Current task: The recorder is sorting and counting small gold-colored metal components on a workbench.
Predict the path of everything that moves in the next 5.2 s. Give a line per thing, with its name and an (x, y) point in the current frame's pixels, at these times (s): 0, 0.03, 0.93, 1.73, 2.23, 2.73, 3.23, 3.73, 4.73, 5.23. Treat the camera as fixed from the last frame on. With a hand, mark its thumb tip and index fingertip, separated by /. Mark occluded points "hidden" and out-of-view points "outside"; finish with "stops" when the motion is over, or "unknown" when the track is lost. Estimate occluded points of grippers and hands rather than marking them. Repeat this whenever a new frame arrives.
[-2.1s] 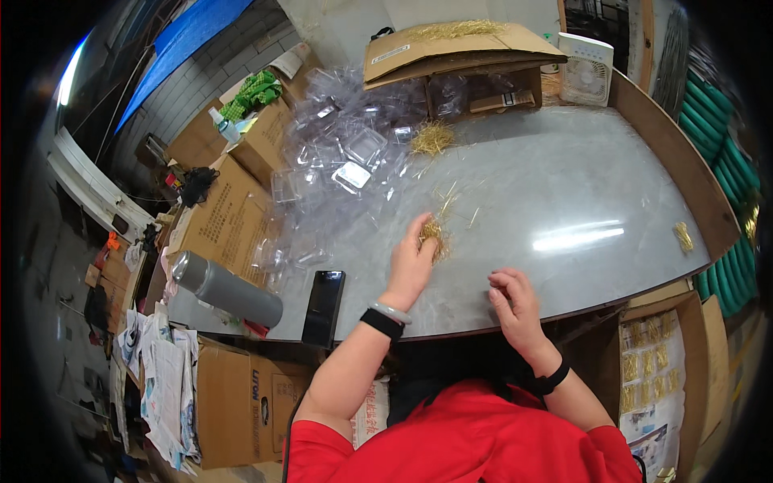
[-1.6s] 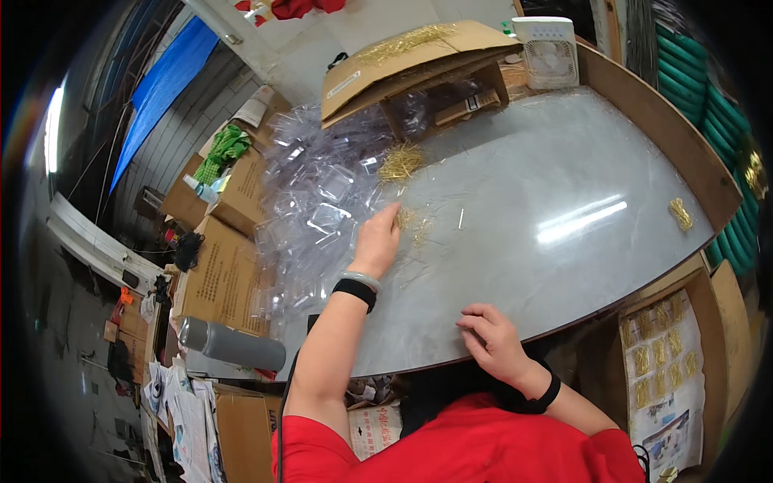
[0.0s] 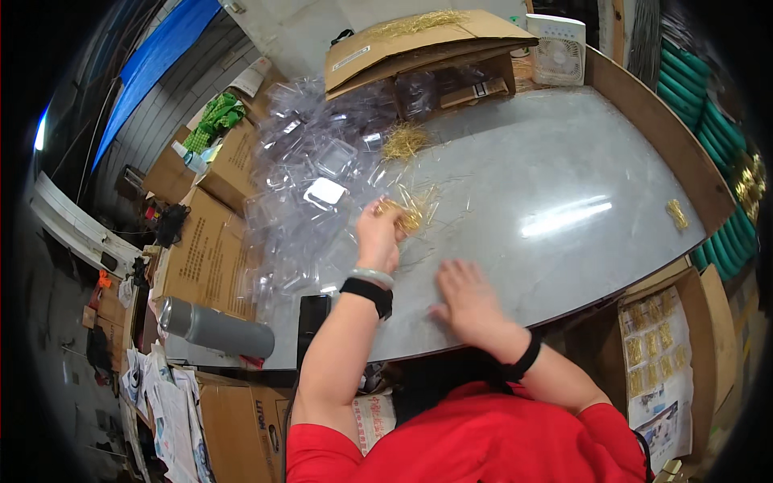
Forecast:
clear plastic box of gold pins: (400, 217) (401, 222) (392, 258) (378, 191) (368, 197) (423, 307) (430, 306) (425, 322) (435, 321) (433, 320)
left hand: (397, 208)/(386, 195) (399, 212)/(388, 199) (401, 254)/(403, 222) (378, 179)/(379, 156) (369, 191)/(359, 174) (417, 300)/(401, 279) (441, 314)/(413, 293) (446, 341)/(414, 305) (449, 339)/(433, 314) (449, 338)/(421, 315)
right hand: (431, 309)/(437, 274) (437, 302)/(444, 267) (457, 308)/(460, 271) (450, 328)/(449, 301) (451, 326)/(449, 299) (446, 327)/(452, 290) (449, 310)/(447, 281) (447, 326)/(435, 305) (425, 299)/(417, 283) (433, 297)/(425, 291)

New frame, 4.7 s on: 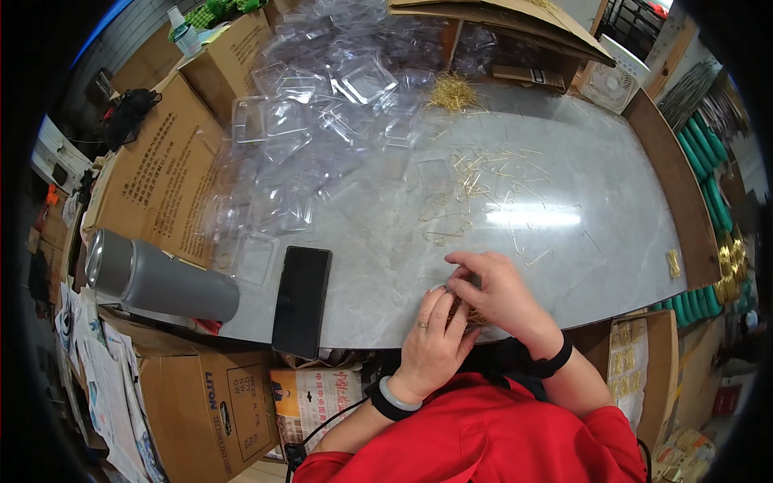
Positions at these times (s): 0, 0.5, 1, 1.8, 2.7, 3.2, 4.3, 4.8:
left hand: (473, 329)/(467, 299) (474, 329)/(457, 299) (472, 326)/(462, 286) (468, 322)/(462, 290) (459, 322)/(463, 292) (459, 322)/(463, 288) (466, 319)/(457, 281) (479, 321)/(462, 289)
right hand: (458, 279)/(452, 258) (476, 281)/(463, 270) (503, 293)/(492, 277) (495, 290)/(497, 285) (497, 283)/(492, 271) (494, 287)/(496, 284) (488, 288)/(483, 267) (497, 326)/(502, 308)

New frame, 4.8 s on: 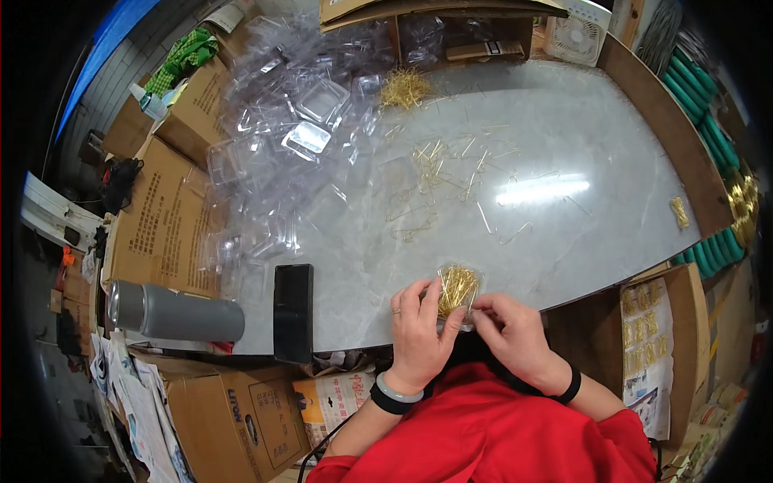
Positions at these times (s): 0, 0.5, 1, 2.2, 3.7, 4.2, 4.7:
clear plastic box of gold pins: (457, 292) (454, 301) (445, 305) (468, 291) (459, 293) (492, 274) (494, 283)
left hand: (459, 309)/(436, 280) (465, 314)/(448, 283) (449, 311)/(431, 291) (464, 311)/(443, 279) (420, 327)/(422, 262) (454, 314)/(442, 270) (484, 304)/(476, 265)
right hand: (479, 312)/(481, 292) (477, 299)/(469, 277) (450, 339)/(451, 286) (473, 326)/(481, 253) (457, 324)/(450, 282) (479, 298)/(486, 259) (478, 312)/(486, 263)

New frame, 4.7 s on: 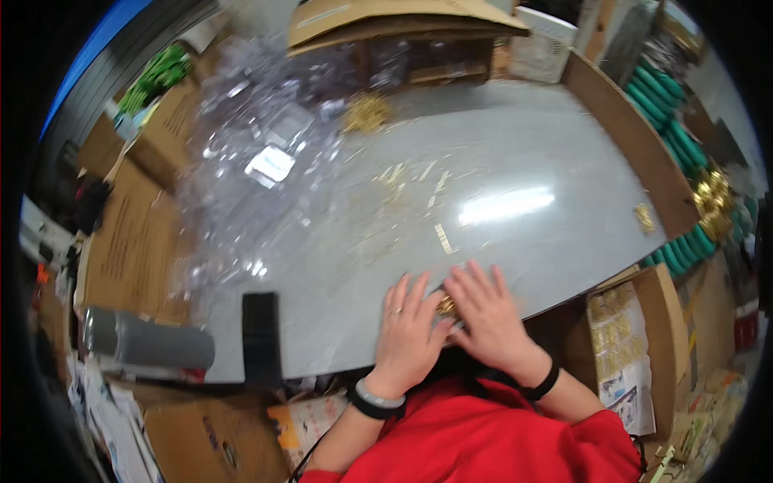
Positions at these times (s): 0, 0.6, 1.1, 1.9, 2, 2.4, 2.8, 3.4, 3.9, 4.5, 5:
clear plastic box of gold pins: (454, 302) (604, 244) (631, 215) stops
bunch of loose gold pins: (401, 187) (401, 187) (401, 187) (401, 187) (387, 203) (414, 270) (408, 263) (406, 270) (399, 282) (399, 299) (416, 293)
left hand: (446, 323)/(435, 286) (435, 329)/(417, 291) (433, 329)/(418, 293) (436, 322)/(380, 286) (437, 325)/(381, 287) (429, 321)/(382, 283) (448, 323)/(409, 281) (426, 329)/(418, 308) (402, 324)/(351, 293) (398, 325)/(354, 280) (434, 327)/(388, 278)
right hand: (441, 331)/(446, 283) (587, 245)/(610, 234) (588, 211)/(619, 190) (413, 180)/(409, 152) (387, 211)/(374, 180) (435, 251)/(417, 218) (451, 321)/(428, 257) (444, 282)/(434, 264) (398, 272)/(397, 259) (419, 316)/(390, 284) (451, 299)/(433, 279)

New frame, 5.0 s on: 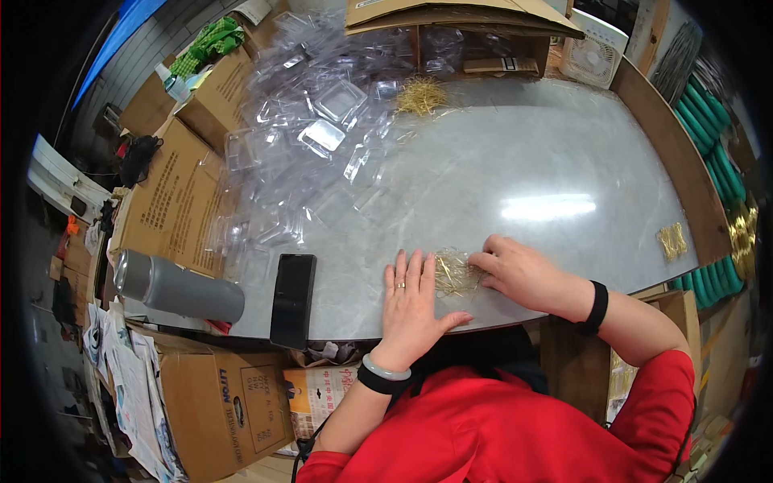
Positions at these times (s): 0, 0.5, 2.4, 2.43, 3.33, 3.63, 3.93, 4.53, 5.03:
bunch of loose gold pins: (454, 274) (457, 281) (458, 286) (458, 284) (463, 296) (457, 297) (441, 302) (445, 298) (451, 295)
left hand: (464, 311)/(428, 256) (461, 304)/(445, 258) (451, 308)/(448, 266) (453, 307)/(449, 265) (454, 311)/(450, 274) (452, 316)/(445, 264) (434, 315)/(427, 276) (440, 315)/(444, 281) (448, 311)/(436, 285)
right hand: (486, 287)/(472, 264) (488, 285)/(485, 270) (484, 297)/(458, 263) (480, 296)/(457, 262) (458, 321)/(465, 263) (458, 321)/(456, 272) (458, 318)/(450, 283) (463, 316)/(454, 286) (466, 308)/(460, 280)

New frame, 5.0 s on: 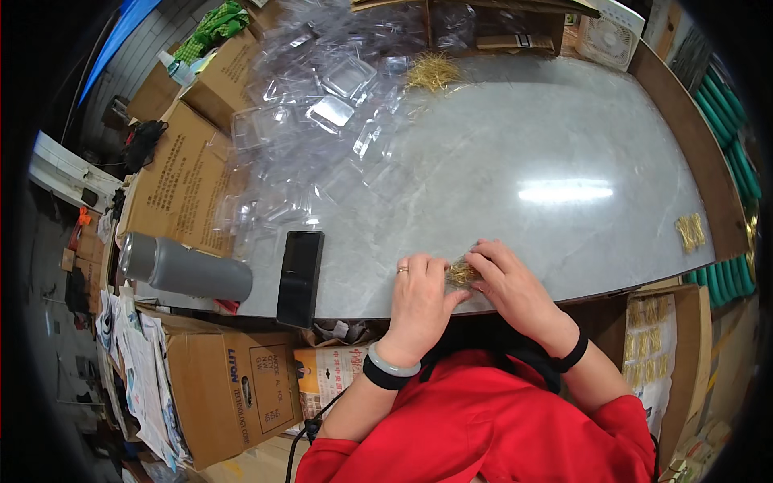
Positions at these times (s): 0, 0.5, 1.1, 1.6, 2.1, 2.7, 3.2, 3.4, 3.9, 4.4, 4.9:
bunch of loose gold pins: (461, 274) (470, 274) (469, 281) (465, 282) (468, 278) (478, 277) (485, 275) (499, 270) (490, 273) (490, 278) (477, 286)
left hand: (458, 291)/(446, 264) (454, 290)/(452, 276) (449, 292)/(459, 266) (447, 290)/(448, 278) (445, 294)/(440, 271) (451, 295)/(448, 269) (472, 301)/(468, 250) (492, 297)/(489, 248) (477, 288)/(476, 245) (475, 298)/(478, 251) (472, 301)/(463, 241)
right hand: (477, 289)/(471, 259) (480, 297)/(476, 260) (477, 293)/(465, 260) (472, 305)/(465, 264) (472, 304)/(466, 261) (482, 302)/(474, 255) (497, 301)/(488, 245) (511, 294)/(513, 233) (498, 292)/(492, 246) (502, 296)/(496, 251) (489, 294)/(476, 265)

